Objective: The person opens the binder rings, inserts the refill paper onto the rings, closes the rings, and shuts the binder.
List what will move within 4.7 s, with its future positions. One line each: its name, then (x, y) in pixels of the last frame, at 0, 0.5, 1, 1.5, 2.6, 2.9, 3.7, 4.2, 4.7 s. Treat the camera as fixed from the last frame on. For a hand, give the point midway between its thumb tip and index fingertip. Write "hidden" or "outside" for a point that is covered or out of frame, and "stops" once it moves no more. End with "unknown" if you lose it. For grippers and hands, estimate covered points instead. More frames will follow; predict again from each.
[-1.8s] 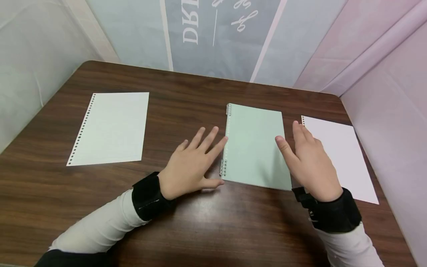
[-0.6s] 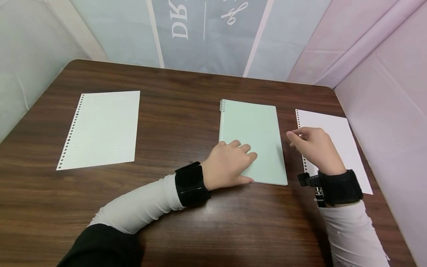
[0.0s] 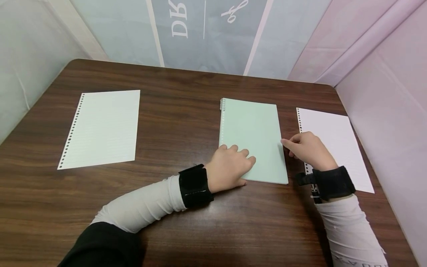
mint green ring binder: (252, 139) (252, 139) (252, 140) (253, 139) (256, 135) (256, 134) (250, 133) (243, 138) (236, 140)
left hand: (250, 176) (247, 175) (244, 176) (246, 176) (250, 174) (252, 170) (241, 161) (221, 163) (211, 159)
right hand: (290, 146) (287, 145) (287, 147) (288, 146) (293, 135) (291, 128) (271, 109) (248, 99) (224, 93)

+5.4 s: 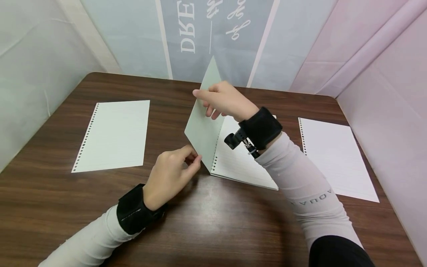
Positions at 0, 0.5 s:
right hand: (203, 100) (194, 101)

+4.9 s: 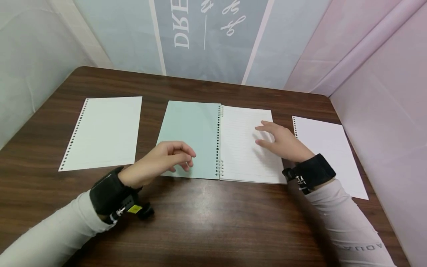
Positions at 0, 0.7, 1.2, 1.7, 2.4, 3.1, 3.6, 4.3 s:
left hand: (194, 158) (219, 155) (219, 158) (218, 160) (216, 160) (215, 172) stops
right hand: (260, 135) (239, 147) (229, 160) (227, 160) (227, 161) (229, 174) (226, 174) (231, 158)

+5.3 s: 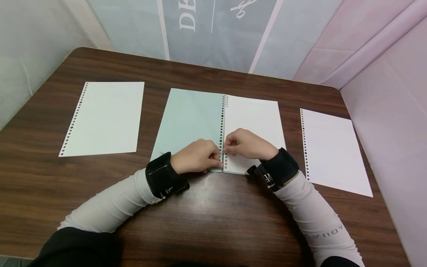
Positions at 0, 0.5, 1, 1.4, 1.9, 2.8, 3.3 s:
left hand: (221, 170) (221, 169) (219, 170) (219, 171) (219, 169) (220, 170) (223, 140)
right hand: (230, 152) (231, 154) (233, 154) (234, 154) (233, 155) (239, 150) (241, 139)

